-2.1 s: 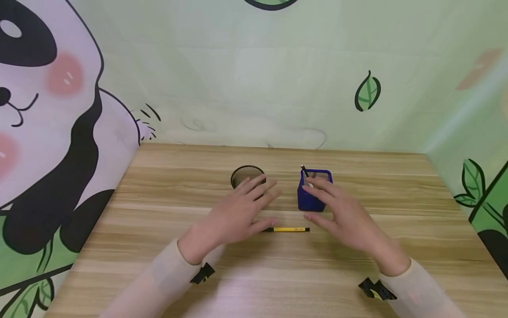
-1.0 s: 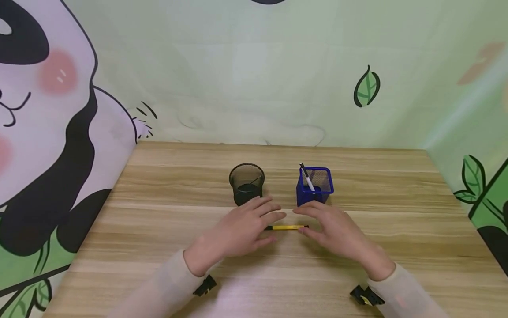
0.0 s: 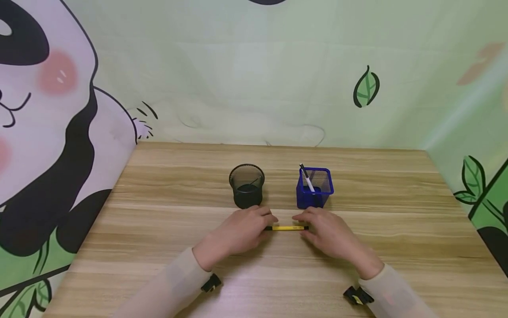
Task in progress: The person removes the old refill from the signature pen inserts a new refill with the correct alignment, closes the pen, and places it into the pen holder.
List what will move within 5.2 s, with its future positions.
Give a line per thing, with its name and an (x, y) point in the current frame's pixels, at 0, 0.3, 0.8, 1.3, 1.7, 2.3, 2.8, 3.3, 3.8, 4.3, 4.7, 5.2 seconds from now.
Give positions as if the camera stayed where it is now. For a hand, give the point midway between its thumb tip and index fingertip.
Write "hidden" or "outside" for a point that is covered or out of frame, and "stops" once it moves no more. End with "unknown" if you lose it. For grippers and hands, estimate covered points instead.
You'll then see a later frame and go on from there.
yellow and black pen: (282, 228) (282, 228) (282, 228) (282, 229) (282, 230) (282, 230) (282, 228) (283, 225) (284, 222) (284, 218) (285, 216) (285, 211)
left hand: (269, 222) (267, 222) (266, 224) (263, 223) (263, 223) (262, 224) (263, 222) (268, 220) (270, 216) (270, 213) (270, 210) (269, 208)
right hand: (290, 220) (290, 221) (289, 222) (288, 223) (288, 224) (289, 224) (289, 223) (291, 220) (291, 217) (292, 214) (293, 212) (294, 208)

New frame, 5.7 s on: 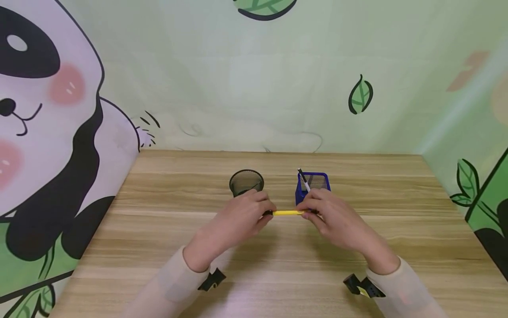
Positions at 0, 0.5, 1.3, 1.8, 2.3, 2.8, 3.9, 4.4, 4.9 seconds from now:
left hand: (270, 210) (274, 211) (277, 213) (279, 215) (281, 216) (281, 216) (281, 214) (278, 212) (275, 208)
right hand: (293, 209) (291, 210) (290, 211) (286, 211) (283, 213) (283, 219) (279, 223) (282, 222) (285, 221)

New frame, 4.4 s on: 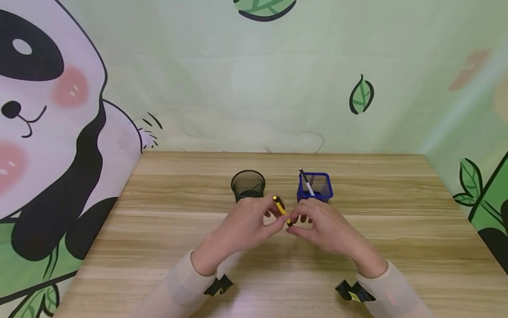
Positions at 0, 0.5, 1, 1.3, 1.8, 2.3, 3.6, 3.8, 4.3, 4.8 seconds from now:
yellow and black pen: (285, 215) (284, 215) (283, 214) (282, 213) (281, 208) (281, 205) stops
left hand: (279, 212) (276, 208) (272, 208) (269, 208) (266, 206) (264, 204) stops
right hand: (283, 222) (287, 221) (290, 217) (292, 215) (294, 210) (295, 206) (302, 198) (305, 195) (303, 201) (303, 201)

